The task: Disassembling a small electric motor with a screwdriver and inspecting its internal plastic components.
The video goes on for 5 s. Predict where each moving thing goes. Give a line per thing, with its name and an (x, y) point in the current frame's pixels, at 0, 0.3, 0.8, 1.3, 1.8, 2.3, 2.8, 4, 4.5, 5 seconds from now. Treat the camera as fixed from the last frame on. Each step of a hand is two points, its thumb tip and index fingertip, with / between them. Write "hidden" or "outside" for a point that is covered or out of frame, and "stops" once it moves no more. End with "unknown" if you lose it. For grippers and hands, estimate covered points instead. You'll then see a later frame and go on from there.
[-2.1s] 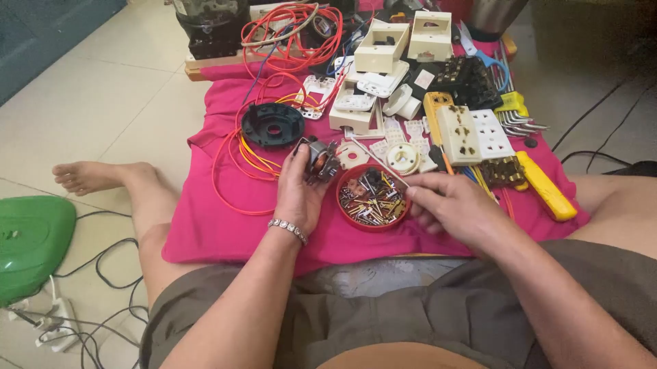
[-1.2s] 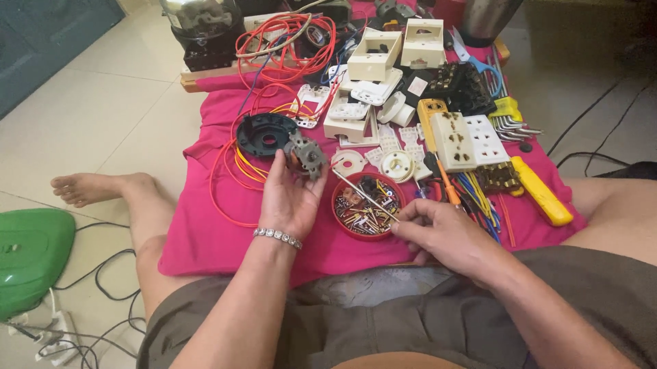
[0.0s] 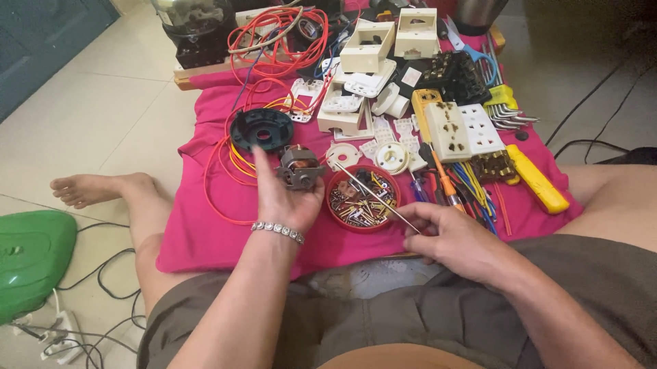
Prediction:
red-handled screwdriver: (404, 220) (404, 220) (396, 207) (393, 215) stops
left hand: (252, 143)/(291, 158) (283, 129)/(299, 146) (290, 138)/(287, 143) (304, 141)/(290, 144) (301, 142)/(292, 148) (301, 145)/(293, 150) (301, 144)/(293, 149) (306, 153)/(293, 147) (311, 147)/(293, 148) (309, 147)/(291, 148)
right hand: (409, 248)/(396, 223) (403, 243)/(397, 208) (407, 220)/(397, 194) (404, 231)/(392, 203) (404, 230)/(390, 204) (401, 226)/(386, 200) (400, 224)/(386, 200) (397, 224)/(380, 217) (393, 229)/(382, 210) (400, 220)/(387, 210)

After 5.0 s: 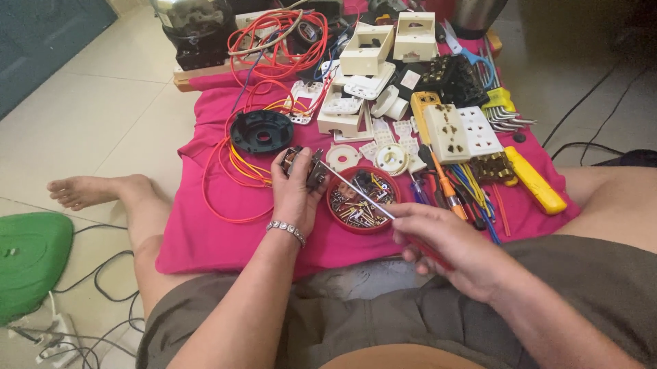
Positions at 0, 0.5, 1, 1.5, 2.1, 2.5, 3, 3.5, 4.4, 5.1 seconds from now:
red-handled screwdriver: (390, 216) (391, 214) (391, 216) (389, 217) (390, 202) (391, 205) (392, 210) (392, 212) (394, 210) (401, 204)
right hand: (399, 220)/(386, 210) (398, 236)/(382, 204) (397, 238)/(391, 220) (385, 222)/(388, 232) (384, 207)/(383, 209) (379, 209)/(381, 204) (378, 199)/(375, 206) (377, 198)/(372, 204) (369, 191)/(369, 194) (372, 180)/(370, 184)

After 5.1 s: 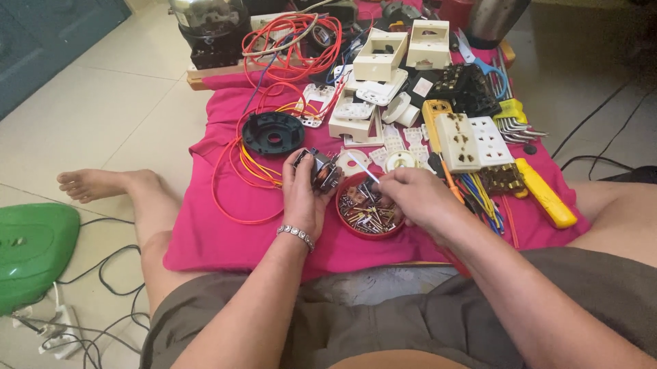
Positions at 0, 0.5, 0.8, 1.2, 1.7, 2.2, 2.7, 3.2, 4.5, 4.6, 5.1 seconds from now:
red-handled screwdriver: (410, 212) (376, 184) (376, 181) (374, 181) (414, 204) (401, 220) (401, 220) (401, 222) (401, 208) (401, 209) (400, 203)
left hand: (308, 152)/(303, 148) (314, 153)/(307, 147) (315, 153)/(308, 146) (314, 154)/(308, 147) (309, 154)/(302, 147) (315, 153)/(304, 146) (320, 156)/(305, 147) stops
right hand: (382, 187)/(379, 191) (343, 168)/(346, 176) (342, 170)/(345, 172) (341, 170)/(347, 171) (378, 185)/(377, 197) (369, 197)/(365, 207) (369, 199)/(367, 207) (369, 198)/(370, 201) (363, 188)/(361, 189) (363, 187)/(358, 193) (362, 184)/(357, 187)

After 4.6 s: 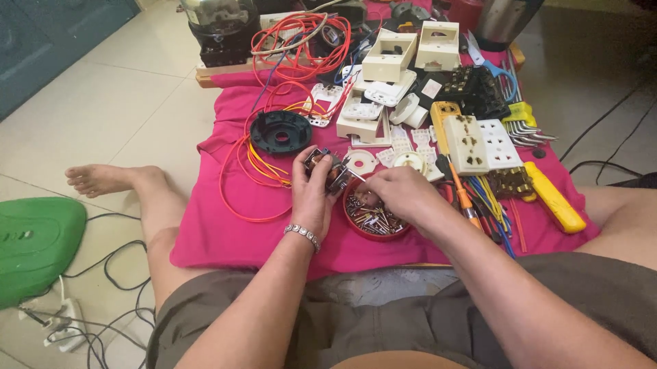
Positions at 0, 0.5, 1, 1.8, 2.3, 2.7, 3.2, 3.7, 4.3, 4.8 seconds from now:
small electric motor: (331, 171) (330, 171) (331, 170) (328, 169) (326, 169) (326, 170) (330, 170) (321, 164) (342, 171) (390, 198)
red-handled screwdriver: (408, 208) (406, 202) (403, 203) (411, 202) (416, 201) (418, 200) (396, 207) (389, 207) (441, 174) (429, 189)
left hand: (329, 154)/(315, 145) (328, 155)/(315, 146) (329, 155)/(316, 145) (322, 154)/(313, 146) (314, 154)/(309, 146) (311, 155)/(308, 146) (320, 154)/(313, 145) (308, 150)/(301, 141) (329, 146)/(323, 142) (399, 160)/(409, 168)
right hand: (369, 185)/(364, 192) (368, 183)/(363, 185) (358, 168)/(358, 176) (362, 181)/(368, 185) (374, 188)/(377, 191) (373, 187)/(376, 190) (334, 171)/(350, 184) (321, 173)/(340, 179) (420, 105)/(402, 134) (427, 129)/(418, 122)

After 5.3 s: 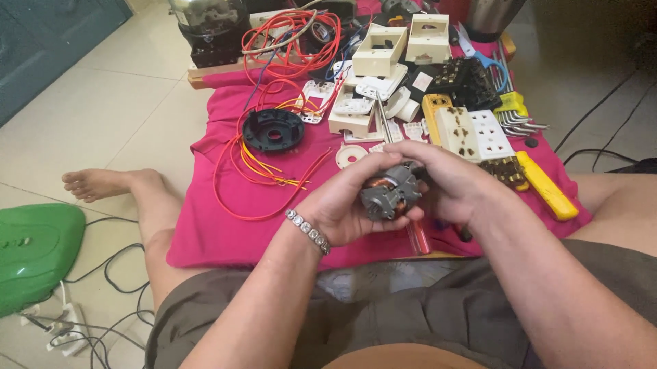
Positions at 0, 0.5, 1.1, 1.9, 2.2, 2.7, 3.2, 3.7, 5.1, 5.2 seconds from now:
small electric motor: (391, 191) (369, 166) (402, 173) (400, 183) (400, 183) (400, 184) stops
red-handled screwdriver: (398, 172) (435, 197) (426, 198) (427, 196) (425, 196) (425, 196) (426, 193) (426, 193) (432, 198) (432, 197)
motor end bracket: hidden hidden hidden hidden hidden hidden hidden (355, 162) (310, 161) (315, 157)
left hand: (401, 151)/(412, 173) (359, 128)/(368, 134) (408, 151)/(402, 134) (394, 154)/(383, 168) (391, 153)/(379, 170) (391, 153)/(382, 169) (386, 152)/(379, 167) (370, 142)/(366, 160) (321, 156)/(310, 164) (318, 153)/(308, 158)
right hand: (387, 140)/(381, 160) (429, 152)/(403, 173) (409, 161)/(397, 176) (400, 172)/(393, 181) (399, 171)/(393, 184) (397, 173)/(392, 185) (395, 169)/(393, 183) (395, 167)/(391, 188) (403, 161)/(395, 186) (402, 160)/(394, 186)

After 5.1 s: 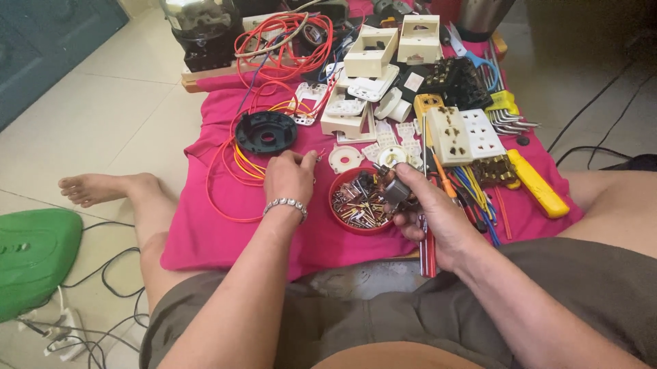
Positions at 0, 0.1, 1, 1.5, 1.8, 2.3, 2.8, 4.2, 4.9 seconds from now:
small electric motor: (395, 189) (395, 188) (397, 182) (397, 185) (396, 186) (398, 188) (397, 188) (405, 175) (404, 177)
grey motor stator with copper coils: (395, 191) (395, 190) (396, 184) (389, 171) (386, 170) (387, 171) (386, 171) (276, 169) (285, 154)
left hand: (316, 156)/(306, 165) (314, 153)/(304, 158) (365, 157)/(364, 154) (398, 179)/(382, 159) (399, 178)/(382, 156) (399, 180)/(386, 159) (397, 177)/(385, 157) (285, 163)/(267, 162) (306, 153)/(282, 145)
right hand: (397, 161)/(389, 186) (396, 160)/(389, 185) (407, 155)/(393, 179) (406, 158)/(385, 185) (405, 162)/(389, 186) (405, 160)/(390, 188) (410, 161)/(394, 189) (427, 153)/(411, 173) (424, 154)/(406, 177)

